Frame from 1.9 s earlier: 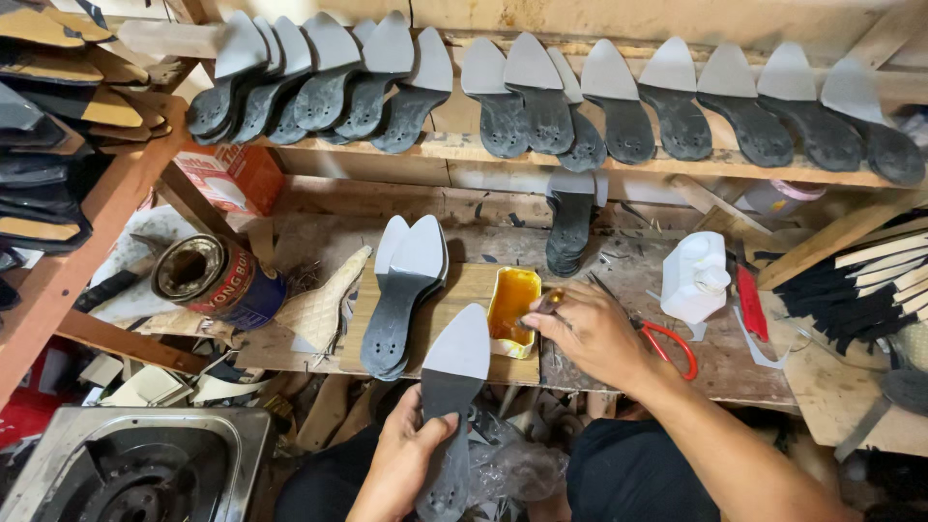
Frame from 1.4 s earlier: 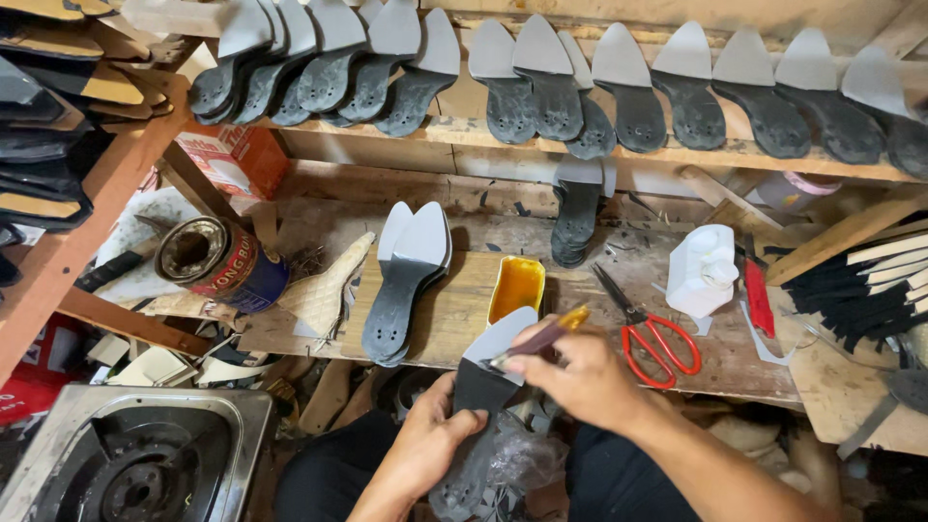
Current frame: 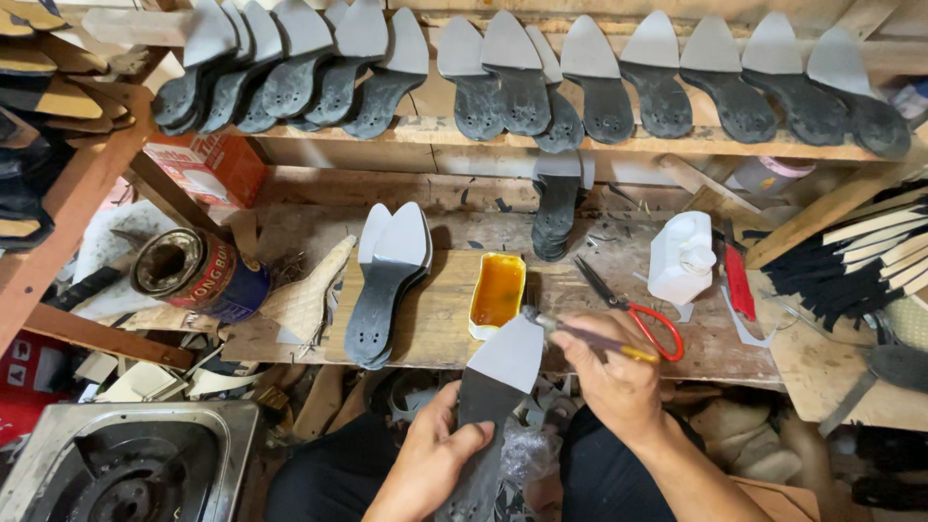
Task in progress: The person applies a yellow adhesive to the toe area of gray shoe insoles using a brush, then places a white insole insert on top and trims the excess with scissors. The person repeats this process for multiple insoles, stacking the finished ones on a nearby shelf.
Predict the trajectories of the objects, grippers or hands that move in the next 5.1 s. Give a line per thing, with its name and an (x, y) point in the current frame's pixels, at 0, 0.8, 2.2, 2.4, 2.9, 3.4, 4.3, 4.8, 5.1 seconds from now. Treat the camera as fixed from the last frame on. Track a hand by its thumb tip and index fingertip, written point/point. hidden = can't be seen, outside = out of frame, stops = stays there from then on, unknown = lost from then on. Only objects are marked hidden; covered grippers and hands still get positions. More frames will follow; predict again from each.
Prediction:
glue brush with purple and yellow handle: (587, 335) (593, 357) (665, 357) (877, 191) outside (673, 188) (544, 285) (499, 366) (516, 384)
black insole with gray toe: (489, 406) (479, 405) (526, 264) (709, 39) outside outside hidden hidden hidden
black insole with gray toe: (390, 281) (390, 281) (390, 281) (390, 281) (390, 281) (375, 249) (435, 397) (472, 414) (470, 403)
left hand: (487, 429)/(492, 391) (475, 427)/(482, 394) (427, 318)/(408, 287) (407, 308)/(381, 270) (402, 304)/(380, 277) (381, 301)/(370, 276) (436, 413)/(436, 383) (481, 421)/(484, 388) (476, 416)/(482, 384)
right hand: (560, 334)/(565, 323) (561, 368)/(560, 353) (613, 371)/(633, 321) (777, 221)/(890, 156) outside (626, 195)/(616, 160) (530, 301)/(541, 306) (486, 386)/(492, 366) (505, 401)/(513, 384)

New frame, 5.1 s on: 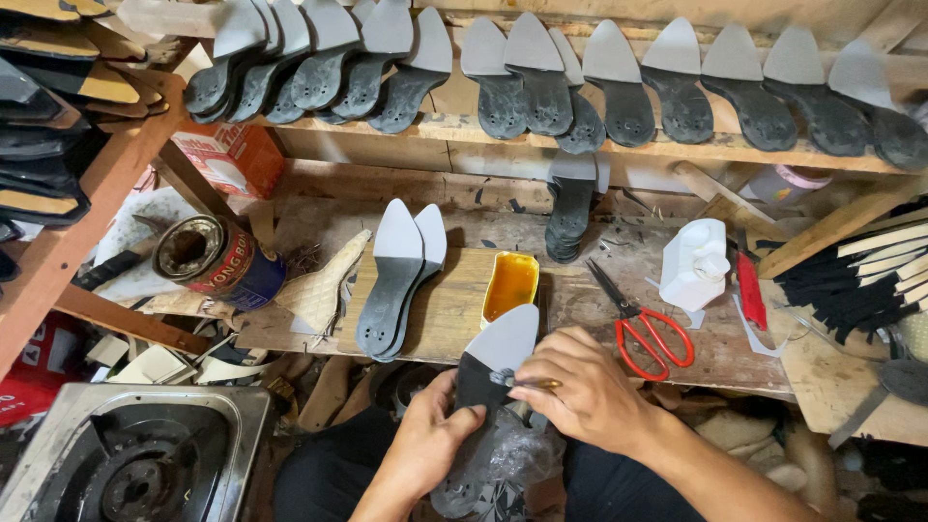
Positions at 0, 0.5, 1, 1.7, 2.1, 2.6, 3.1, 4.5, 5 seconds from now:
glue brush with purple and yellow handle: (525, 381) (585, 339) (595, 340) (599, 368) (621, 353) (603, 368) (576, 414) outside outside
black insole with gray toe: (484, 394) (495, 399) (497, 403) (492, 402) (497, 402) (512, 404) (495, 397) outside outside
left hand: (483, 412)/(489, 381) (494, 421)/(499, 384) (493, 428)/(497, 390) (485, 420)/(498, 389) (490, 426)/(499, 394) (510, 431)/(512, 392) (488, 420)/(494, 385) (442, 305)/(439, 297) (454, 294)/(443, 285)
right hand: (513, 398)/(521, 382) (555, 341)/(560, 331) (562, 343)/(569, 325) (565, 375)/(567, 358) (584, 352)/(593, 335) (569, 360)/(579, 344) (551, 413)/(559, 390) (926, 65)/outside outside

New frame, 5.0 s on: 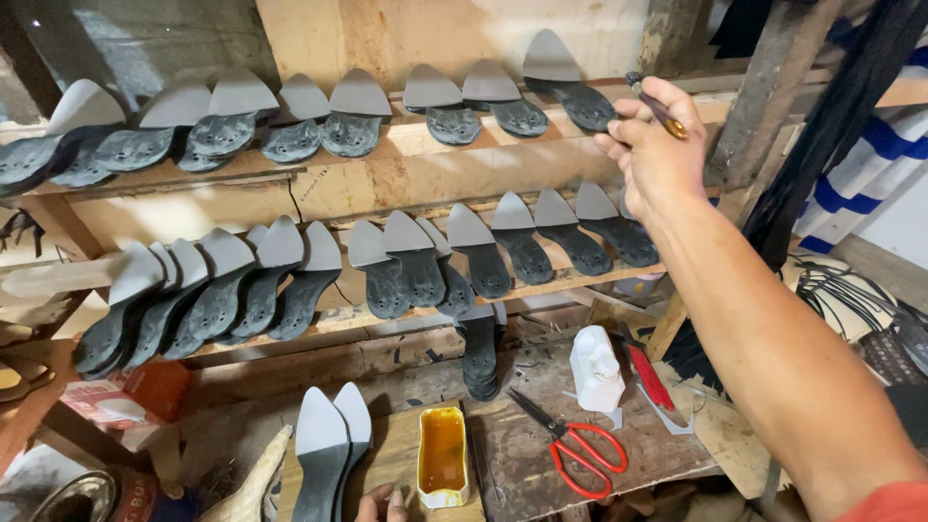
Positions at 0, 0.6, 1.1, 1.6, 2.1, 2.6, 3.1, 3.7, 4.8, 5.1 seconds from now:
glue brush with purple and yellow handle: (655, 106) (604, 415) (475, 433) (475, 439) (516, 431) outside (560, 466) (538, 474) outside outside
black insole with gray toe: (320, 458) (320, 458) (322, 459) outside outside outside outside outside outside outside
left hand: (399, 463)/(387, 457) (377, 498)/(373, 489) (338, 499)/(321, 480) outside outside outside outside outside outside outside
right hand: (621, 124)/(647, 82) (579, 430)/(559, 406) (466, 448)/(469, 446) (467, 458)/(472, 451) (506, 459)/(500, 454) outside (532, 486)/(528, 469) (507, 496)/(508, 479) outside outside

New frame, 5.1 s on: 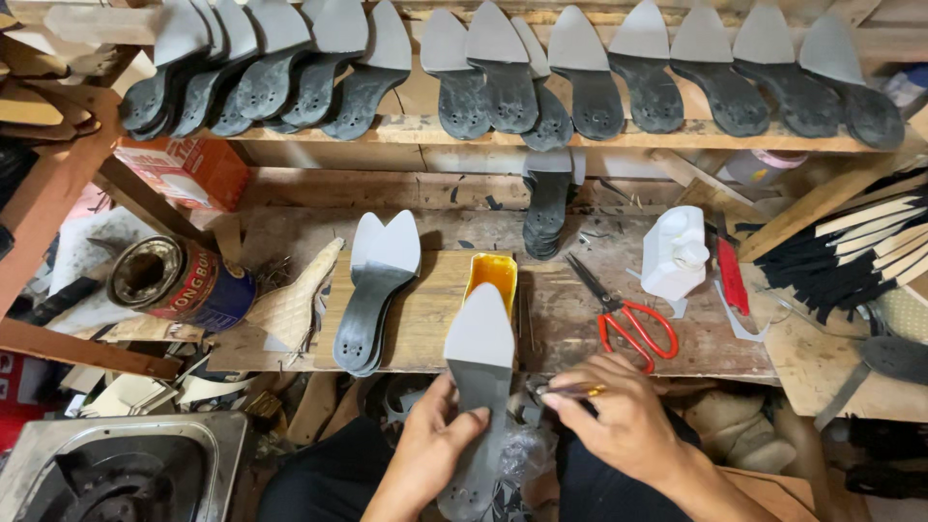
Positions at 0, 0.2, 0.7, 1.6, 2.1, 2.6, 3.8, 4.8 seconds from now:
glue brush with purple and yellow handle: (568, 389) (617, 389) (622, 394) outside (840, 153) (529, 291) (516, 350) (576, 348)
black insole with gray toe: (477, 389) (466, 363) (499, 333) outside outside stops
black insole with gray toe: (381, 287) (381, 287) (381, 287) (381, 287) (381, 287) (380, 280) (468, 404) (480, 407)
left hand: (484, 413)/(485, 376) (475, 391)/(472, 350) (449, 347)/(454, 324) (439, 298)/(426, 283) (436, 312)/(428, 303) (381, 319)/(369, 301) (475, 419)/(476, 379) (489, 422)/(487, 379)
right hand: (554, 399)/(560, 387) (582, 392)/(581, 365) (583, 415)/(613, 352) outside (804, 145)/(852, 86) (521, 304)/(519, 291) (498, 368)/(501, 352) (548, 346)/(552, 335)

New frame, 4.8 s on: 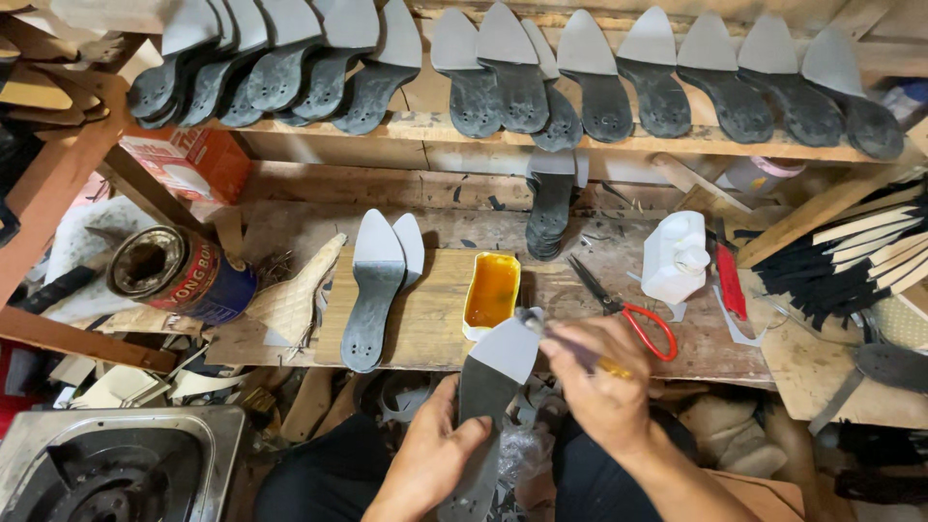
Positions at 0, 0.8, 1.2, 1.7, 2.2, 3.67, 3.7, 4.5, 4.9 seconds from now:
glue brush with purple and yellow handle: (577, 348) (556, 394) (569, 388) (598, 342) (591, 403) outside outside (897, 123) (577, 305)
black insole with gray toe: (487, 403) (476, 401) (475, 397) (487, 402) (465, 347) outside outside outside hidden
left hand: (488, 421)/(487, 378) (476, 419)/(482, 383) (472, 420)/(479, 383) (479, 427)/(485, 390) (470, 386)/(458, 341) (408, 307)/(378, 268) (408, 305)/(379, 266) (392, 300)/(381, 263) (397, 333)/(365, 301)
right hand: (550, 346)/(554, 335) (539, 396)/(543, 376) (541, 391)/(549, 371) (563, 350)/(571, 331) (568, 408)/(568, 379) outside outside (882, 100)/outside (571, 306)/(552, 301)

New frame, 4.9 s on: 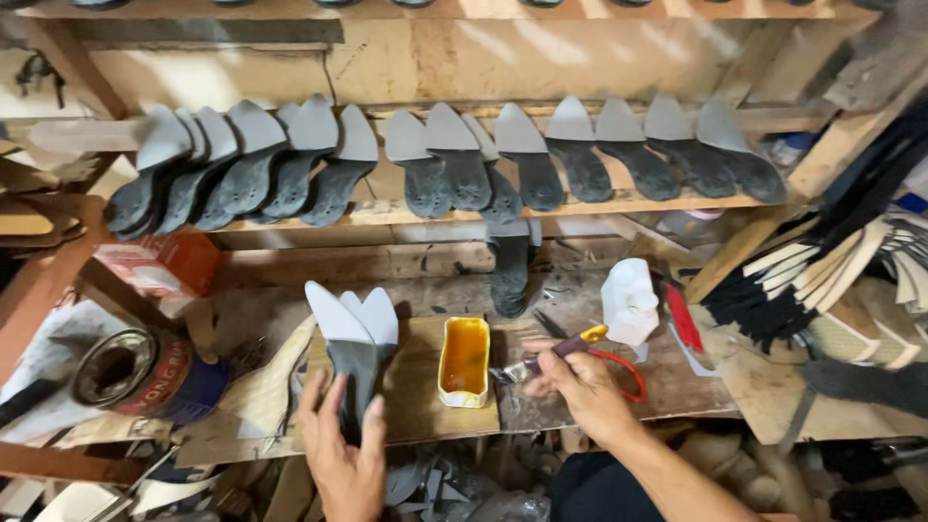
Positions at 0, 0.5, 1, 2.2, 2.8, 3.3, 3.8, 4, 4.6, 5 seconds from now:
glue brush with purple and yellow handle: (551, 355) (479, 342) (518, 357) (573, 413) (570, 422) (567, 456) (556, 471) (581, 445) (867, 106) outside
black insole with gray toe: (351, 360) (398, 451) (435, 460) (495, 459) (496, 466) (488, 461) (459, 416) (479, 409) (707, 40) outside
left hand: (377, 407)/(343, 377) (415, 472)/(395, 436) (439, 489)/(435, 453) (488, 499)/(485, 461) (489, 509)/(488, 468) (484, 498)/(482, 458) (455, 442)/(447, 402) (451, 419)/(453, 387) (374, 386)/(349, 360) (377, 385)/(352, 360)
right hand: (545, 356)/(527, 354) (467, 358)/(479, 347) (507, 367)/(510, 366) (543, 420)/(551, 406) (538, 418)/(547, 401) (537, 459)/(543, 444) (530, 516)/(540, 450) (545, 483)/(563, 417) (762, 144)/(860, 72) outside

